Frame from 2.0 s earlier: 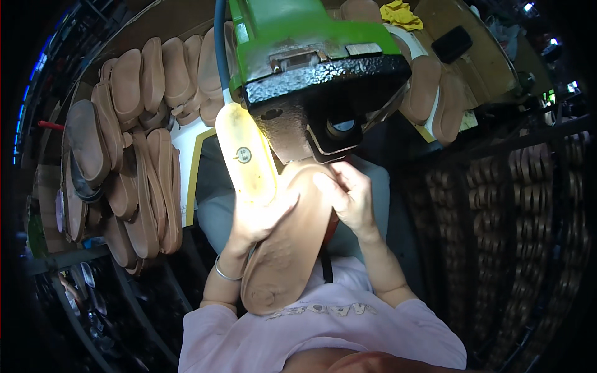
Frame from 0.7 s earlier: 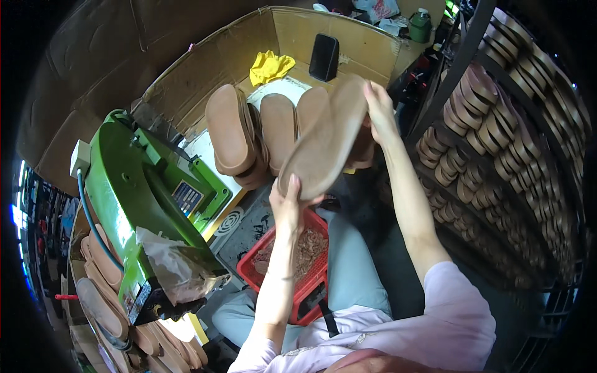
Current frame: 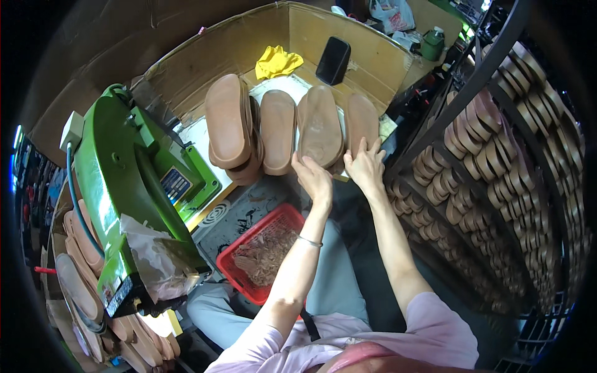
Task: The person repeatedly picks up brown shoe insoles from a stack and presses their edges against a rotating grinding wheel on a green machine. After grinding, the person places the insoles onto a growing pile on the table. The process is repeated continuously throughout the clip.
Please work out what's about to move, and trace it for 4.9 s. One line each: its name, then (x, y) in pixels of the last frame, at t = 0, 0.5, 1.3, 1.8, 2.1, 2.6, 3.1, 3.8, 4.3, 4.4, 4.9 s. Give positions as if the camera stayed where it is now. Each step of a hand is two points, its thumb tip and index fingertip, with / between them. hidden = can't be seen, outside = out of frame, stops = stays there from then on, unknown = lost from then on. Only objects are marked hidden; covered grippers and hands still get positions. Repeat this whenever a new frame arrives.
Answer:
brown insole: (87, 237) (87, 237) (89, 249) (218, 348) (257, 318) (257, 311) (259, 295) (257, 300) (258, 294) (256, 291) (216, 298)
left hand: (305, 155)/(295, 151) (304, 184)/(297, 181) (118, 242)/(122, 251) (193, 349)/(173, 346) (242, 299)/(234, 285) (234, 281)/(227, 271) (238, 287)/(236, 277) (233, 287)/(236, 288) (236, 289)/(239, 292) (236, 291)/(237, 289) (215, 309)/(209, 294)
right hand: (350, 153)/(368, 139) (331, 135)/(342, 123) (332, 152)/(333, 138) (278, 304)/(261, 268) (315, 317)/(310, 305) (325, 323)/(320, 310) (350, 277)/(357, 263) (351, 290)/(358, 276) (360, 247)/(366, 233) (353, 226)/(358, 209) (292, 204)/(289, 178)

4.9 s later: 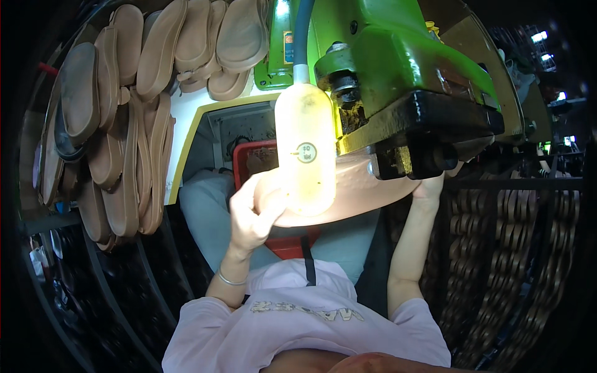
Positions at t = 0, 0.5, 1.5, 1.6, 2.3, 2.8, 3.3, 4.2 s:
brown insole: (340, 189) (282, 212) (341, 213) (349, 210) (312, 199) (269, 214) (323, 200) (301, 200)
left hand: (283, 199)/(280, 177) (216, 229)/(212, 208) (312, 187)/(307, 176) (309, 190)/(303, 171) (253, 201)/(250, 182) (215, 228)/(211, 215) (297, 180)/(290, 170) (289, 187)/(278, 176)
right hand: (416, 151)/(426, 131) (356, 169)/(363, 143) (368, 258)/(369, 246) (391, 245)/(391, 234) (392, 168)/(394, 155) (326, 183)/(333, 164) (405, 163)/(401, 156) (363, 179)/(365, 165)

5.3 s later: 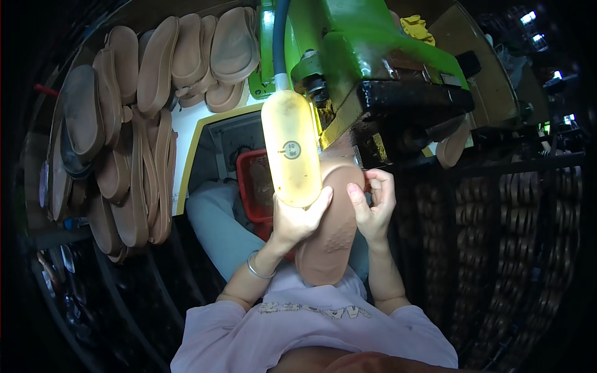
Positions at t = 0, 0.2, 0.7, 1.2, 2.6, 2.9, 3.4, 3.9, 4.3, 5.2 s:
brown insole: (331, 222) (327, 226) (336, 217) (329, 225) (520, 146) (494, 147) (475, 134) (461, 142) stops
brown insole: (188, 49) (188, 49) (188, 49) (188, 49) hidden hidden hidden (176, 50) (161, 187) (325, 221)
left hand: (324, 193)/(317, 181) (297, 199)/(290, 186) (328, 192)/(321, 175) (295, 199)/(288, 182) (443, 120)/(440, 110) (348, 159)/(350, 157) (239, 147)/(238, 140) (186, 66)/(181, 79) (173, 215)/(150, 219) (331, 185)/(330, 176)
right hand: (348, 187)/(364, 174) (322, 189)/(335, 173) (339, 246)/(343, 226) (355, 273)/(355, 262) (479, 177)/(481, 173) (458, 167)/(452, 160) (453, 163)/(440, 154) (444, 160)/(435, 164) (341, 204)/(338, 200) (310, 270)/(307, 251)

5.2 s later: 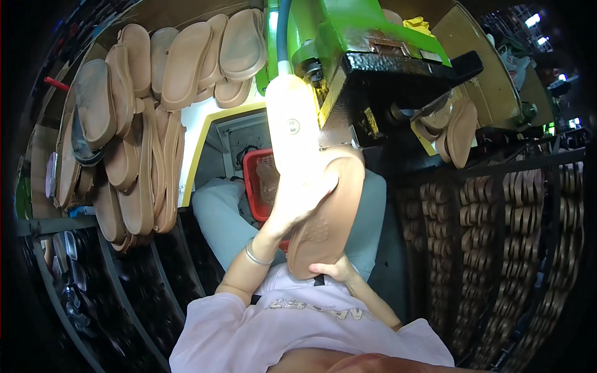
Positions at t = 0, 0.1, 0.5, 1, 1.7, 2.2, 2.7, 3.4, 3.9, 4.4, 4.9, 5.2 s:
brown insole: (326, 213) (329, 214) (359, 199) (364, 170) (285, 188) (323, 196) (368, 190) (284, 175) (275, 204) (306, 200) (353, 207) (496, 141)
left hand: (333, 177)/(332, 169) (324, 183)/(323, 176) (324, 189)/(324, 180) (323, 189)/(322, 170) (249, 233)/(248, 212) (320, 180)/(315, 159) (317, 190)/(310, 168) (241, 188)/(242, 175) (221, 229)/(220, 221) (330, 193)/(321, 168) (315, 210)/(305, 186) (350, 245)/(348, 214)
right hand: (312, 266)/(310, 246) (323, 268)/(322, 253) (398, 244)/(404, 232) (429, 162)/(433, 149) (363, 171)/(369, 146) (330, 183)/(341, 161) (415, 220)/(417, 208) (384, 150)/(381, 140) (323, 170)/(326, 157) (341, 169)/(354, 152) (338, 186)/(342, 161) (491, 183)/(494, 179)

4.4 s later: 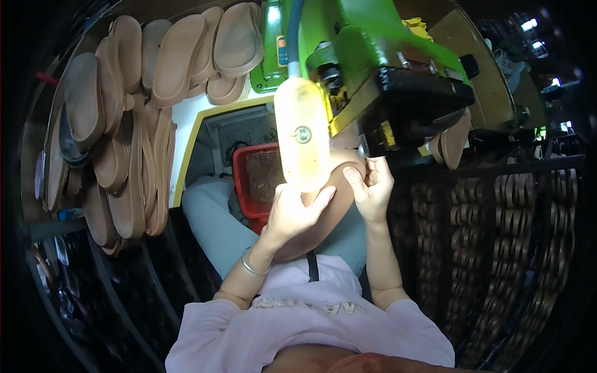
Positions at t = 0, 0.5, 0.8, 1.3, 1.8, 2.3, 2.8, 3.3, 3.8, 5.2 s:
brown insole: (319, 207) (348, 210) (464, 150) (459, 115) (446, 108) stops
brown insole: (178, 60) hidden hidden hidden (180, 54) (178, 83) (304, 209) (336, 210) (373, 189) (337, 208)
left hand: (329, 194)/(321, 168) (314, 211)/(304, 185) (345, 244)/(345, 214) (306, 198)/(310, 194) (193, 70)/(197, 82) (181, 115)/(179, 115) (289, 198)/(276, 185) (315, 176)/(310, 176) (315, 187)/(314, 168) (322, 179)/(321, 162)
right hand: (342, 170)/(355, 153) (339, 188)/(343, 162) (486, 189)/(489, 184) (442, 140)/(440, 132) (413, 151)/(412, 143) (346, 174)/(345, 167) (326, 241)/(323, 209) (335, 267)/(336, 249) (428, 202)/(431, 188) (336, 233)/(340, 215)

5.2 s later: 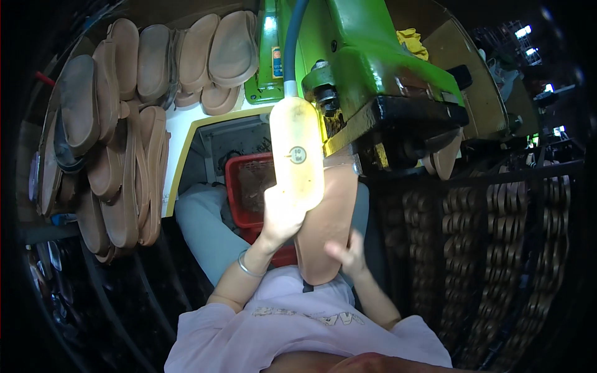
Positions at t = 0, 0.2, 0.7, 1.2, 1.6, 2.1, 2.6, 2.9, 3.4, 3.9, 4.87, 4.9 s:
brown insole: (326, 222) (325, 224) (364, 193) (278, 206) (266, 223) (308, 221) (308, 229) (343, 229) (451, 165) (423, 107) (435, 107) (435, 107)
brown insole: (198, 52) (198, 52) (198, 52) (198, 52) (198, 52) (198, 52) (198, 52) hidden hidden hidden (166, 155) (163, 164)
left hand: (311, 193)/(310, 176) (297, 203)/(294, 188) (302, 194)/(300, 178) (216, 202)/(218, 186) (209, 245)/(207, 234) (320, 210)/(312, 185) (286, 213)/(276, 196) (315, 219)/(309, 199) (388, 190)/(386, 177) (248, 138)/(244, 127) (170, 182)/(152, 189) (155, 196)/(139, 205)
right hand: (325, 245)/(329, 227) (344, 272)/(346, 258) (427, 174)/(429, 163) (365, 172)/(363, 156) (316, 186)/(319, 168) (340, 185)/(351, 167) (301, 192)/(311, 175) (336, 205)/(342, 178) (451, 171)/(458, 160) (436, 118)/(435, 117) (304, 203)/(307, 191) (290, 205)/(290, 193)

